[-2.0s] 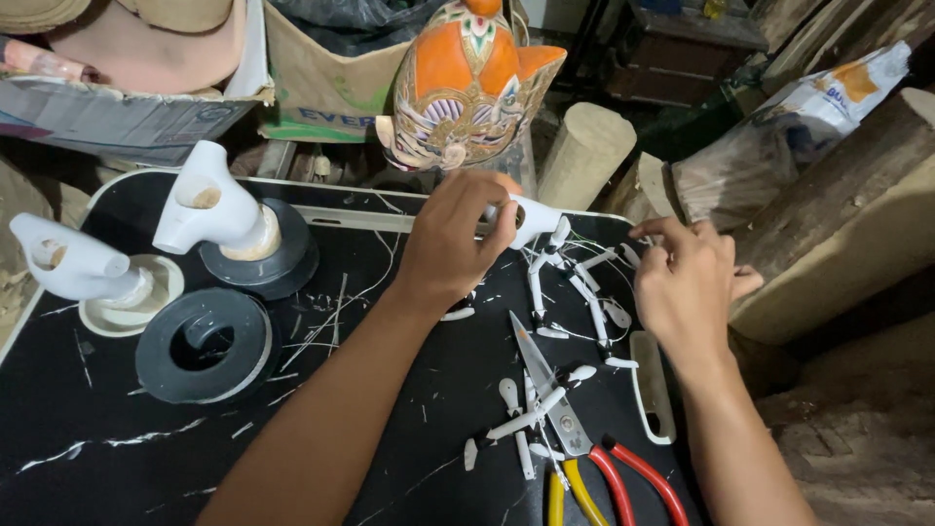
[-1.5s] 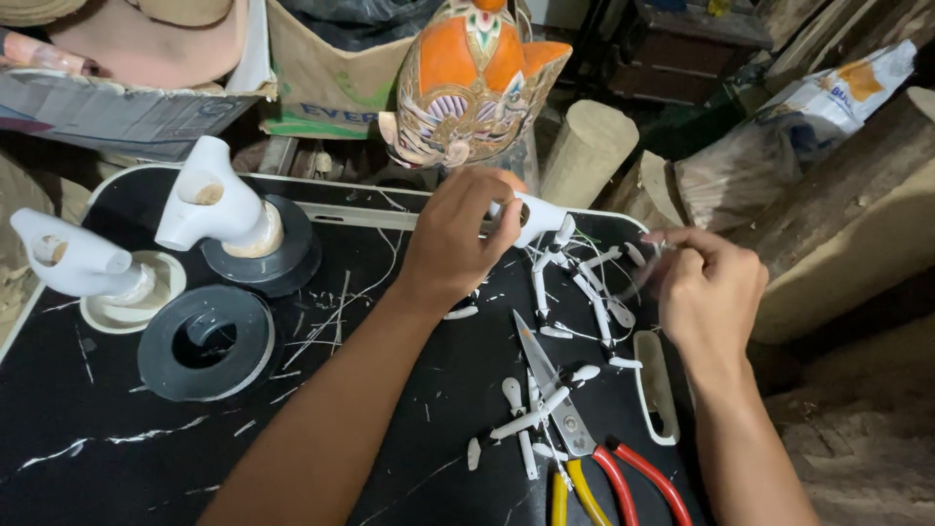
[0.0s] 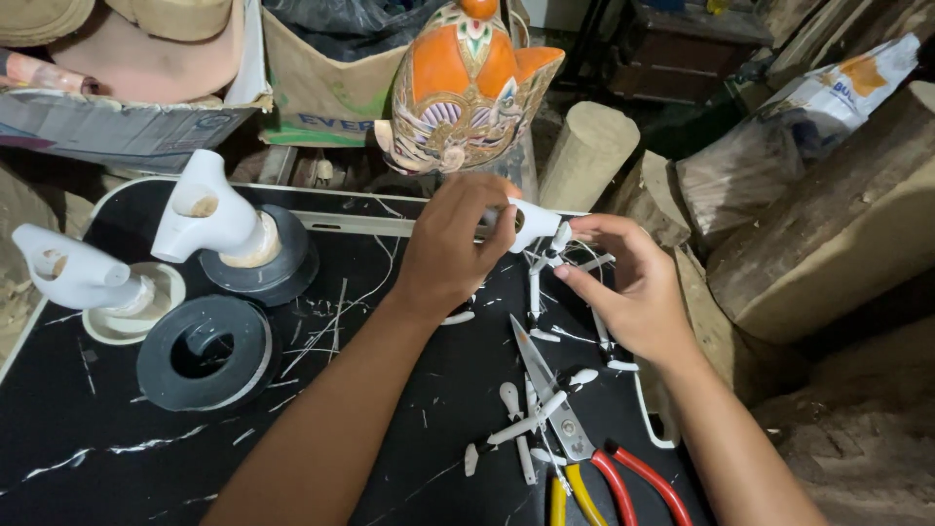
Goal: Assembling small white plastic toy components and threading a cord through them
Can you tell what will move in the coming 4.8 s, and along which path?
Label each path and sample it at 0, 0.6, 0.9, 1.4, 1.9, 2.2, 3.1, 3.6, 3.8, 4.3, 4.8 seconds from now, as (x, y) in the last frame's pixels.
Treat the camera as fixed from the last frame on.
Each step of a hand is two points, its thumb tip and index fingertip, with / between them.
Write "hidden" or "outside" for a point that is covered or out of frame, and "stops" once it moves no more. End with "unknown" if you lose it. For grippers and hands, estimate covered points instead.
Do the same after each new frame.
thin white cord: (584, 245) (586, 253) (594, 252) (601, 250) (610, 246) (614, 239) (613, 233) (606, 249) stops
right hand: (554, 272)/(577, 221) (572, 258)/(585, 227) (586, 246)/(591, 228) (608, 256)/(614, 216) (659, 243)/(652, 228) (662, 248)/(658, 225) (661, 218)/(661, 218) (702, 232)/(719, 205) (671, 250)/(671, 208) (589, 260)/(596, 217) (559, 258)/(575, 228)

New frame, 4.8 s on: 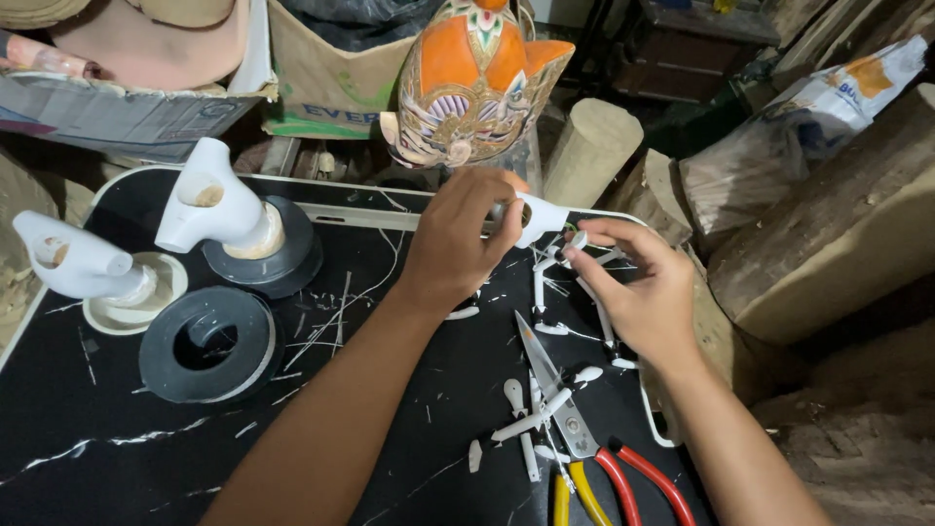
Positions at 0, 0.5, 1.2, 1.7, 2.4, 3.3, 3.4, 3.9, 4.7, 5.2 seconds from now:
white hollow puppet torso: (535, 218) (531, 219) (523, 231) (523, 231) (542, 219) (550, 217) (550, 215) (551, 218) (514, 217) (520, 219)
white jointed puppet arm: (539, 285) (548, 287) (546, 297) (547, 299) (553, 300) (559, 298) (558, 298) (559, 297) (540, 281) (538, 279)
white jointed puppet arm: (465, 310) (468, 308) (470, 308) (470, 310) (483, 273) (489, 255) (488, 255) (490, 259) (478, 305) (478, 306)
thin white cord: (590, 215) (572, 229) (507, 222) (509, 223) (502, 182) (503, 178) (503, 178) (544, 217) (576, 221) (579, 221)
left hand: (528, 200)/(516, 202) (524, 188)/(518, 189) (493, 184)/(488, 187) (496, 181)/(489, 187) (488, 175)/(495, 175) (436, 156)/(446, 162) (437, 158)/(443, 162) (475, 178)/(451, 127) (534, 227)/(526, 181) (544, 225)/(535, 184)
right hand: (566, 255)/(583, 225) (573, 248)/(594, 218) (558, 253)/(568, 227) (553, 252)/(565, 219) (570, 237)/(584, 210) (575, 233)/(593, 205) (573, 233)/(592, 204) (575, 235)/(593, 205) (645, 243)/(616, 194) (581, 240)/(588, 220)

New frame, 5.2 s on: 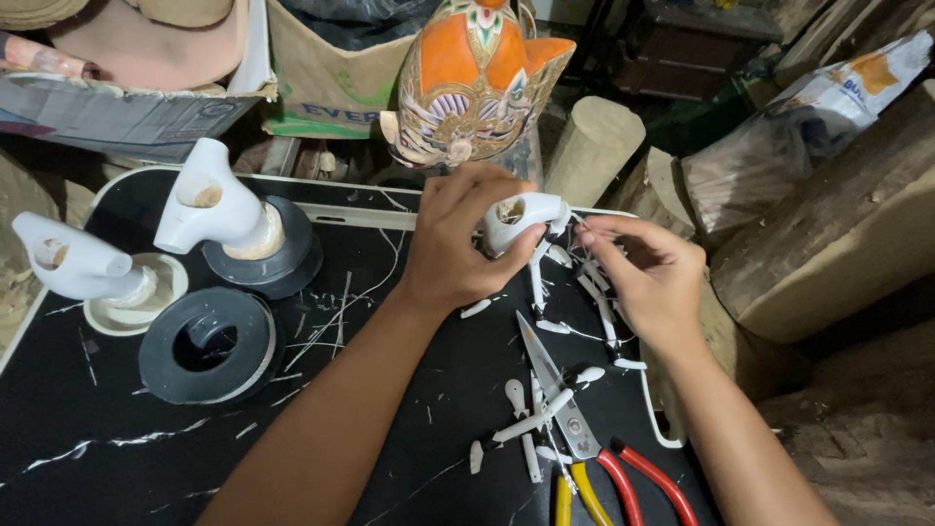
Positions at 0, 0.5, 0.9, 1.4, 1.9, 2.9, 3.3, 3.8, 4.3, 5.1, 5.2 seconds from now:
white hollow puppet torso: (519, 218) (541, 233) (551, 225) (551, 225) (551, 223) (555, 224) (555, 224) (558, 226) (556, 227) stops
white jointed puppet arm: (536, 278) (541, 294) (553, 286) (558, 289) stops
white jointed puppet arm: (476, 305) (476, 310) (488, 259) (488, 281) (490, 261) (489, 274) (489, 282) (489, 287) (491, 278) (487, 295) (488, 295)
thin white cord: (579, 219) (564, 216) (551, 213) (534, 208) (549, 212) (553, 215) (553, 214) (559, 217) (555, 217) (564, 223) (565, 223)
left hand: (543, 224)/(534, 182) (566, 253)/(549, 208) (536, 225)/(523, 224) (522, 201)/(517, 199) (507, 184)/(503, 179) (542, 221)/(541, 192) (547, 223)/(548, 213) (544, 222)/(554, 209) (546, 222)/(534, 200) (547, 221)/(550, 224) (548, 223)/(552, 227)
right hand: (581, 239)/(588, 219) (565, 252)/(579, 210) (578, 238)/(594, 209) (575, 239)/(593, 207) (580, 237)/(599, 208) (584, 234)/(598, 206) (581, 234)/(594, 206) (586, 234)/(603, 206) (581, 238)/(599, 209) (568, 239)/(575, 228) (568, 239)/(573, 231)

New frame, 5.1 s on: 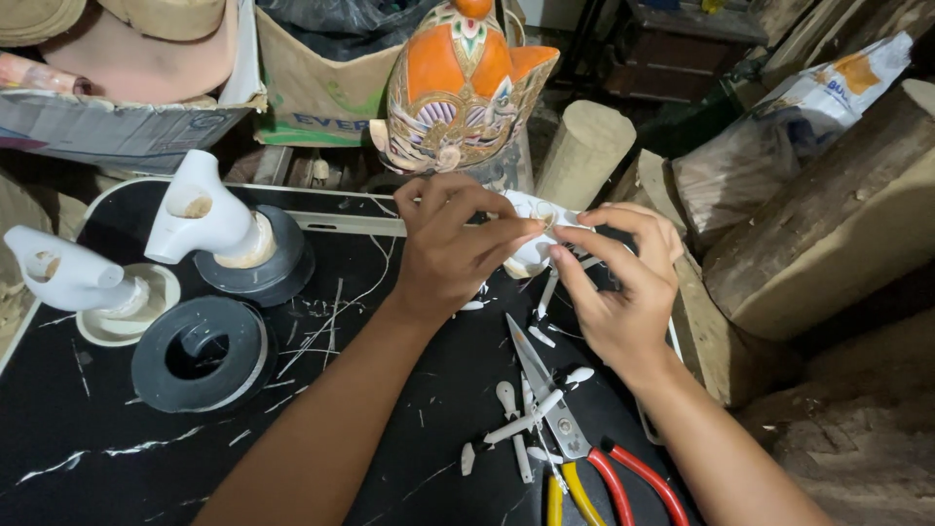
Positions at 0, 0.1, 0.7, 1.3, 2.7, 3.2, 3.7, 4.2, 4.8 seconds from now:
white hollow puppet torso: (536, 232) (537, 232) (538, 232) (543, 231) (546, 239) (543, 246) (539, 249) (545, 254) (532, 243)
left hand: (533, 225)/(536, 227) (534, 227)/(538, 230) (539, 228)/(536, 232) (520, 208)/(518, 210) (517, 228)/(548, 204) (536, 231)/(546, 205) (545, 227)/(524, 210) (554, 236)/(535, 221) (556, 244)/(558, 255)
right hand: (555, 242)/(560, 231) (554, 242)/(559, 233) (563, 241)/(569, 236) (692, 259)/(700, 260) (564, 242)/(586, 224) (562, 244)/(581, 228) (562, 246)/(579, 229) (559, 250)/(581, 228) (552, 260)/(566, 239)

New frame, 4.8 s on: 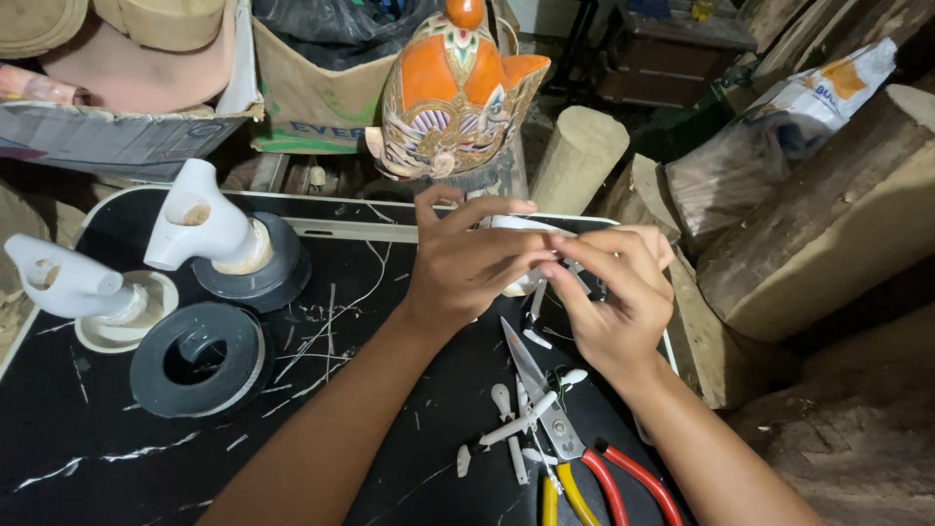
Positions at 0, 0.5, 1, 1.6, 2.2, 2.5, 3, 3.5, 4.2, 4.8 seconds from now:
white jointed puppet arm: (536, 302) (536, 302) (538, 298) (543, 283) (540, 284) stops
thin white cord: hidden (538, 243) (529, 234) (532, 204) (549, 218) (555, 215) (553, 215) (553, 217) (532, 236) (556, 216)
left hand: (546, 246)/(548, 256) (541, 266)/(553, 222) (525, 253)/(542, 220) (540, 250)/(528, 216) (551, 236)/(542, 228) (548, 235)/(541, 236) (547, 238)/(540, 242) (543, 232)/(540, 237) (538, 237)/(539, 237) (543, 231)/(541, 236)
right hand: (543, 262)/(555, 241) (552, 247)/(555, 239) (535, 239)/(538, 235) (546, 204)/(538, 188) (564, 209)/(562, 194) (573, 212)/(573, 196) (577, 208)/(583, 196) (567, 221)/(576, 202) (536, 234)/(534, 221) (582, 216)/(584, 197)

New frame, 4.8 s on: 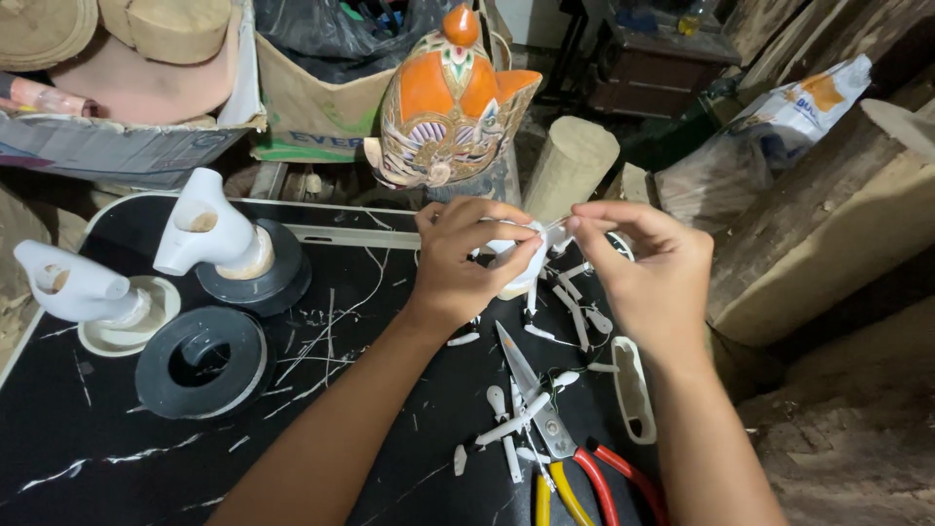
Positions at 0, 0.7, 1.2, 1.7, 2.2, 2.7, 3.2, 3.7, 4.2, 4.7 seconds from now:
thin white cord: (549, 225) (549, 222) (551, 225) (536, 226) (535, 222) (550, 230) (545, 222) (530, 224) stops
left hand: (537, 239)/(535, 244) (545, 244)/(537, 220) (537, 235)/(538, 236) stops
right hand: (574, 225)/(576, 207) (574, 224)/(570, 223) (581, 235)/(572, 226) (543, 234)/(540, 234) (550, 224)/(547, 227) (577, 218)/(577, 236) (568, 228)/(564, 224) (537, 235)/(534, 234) (536, 242)/(537, 245) (546, 232)/(545, 230)

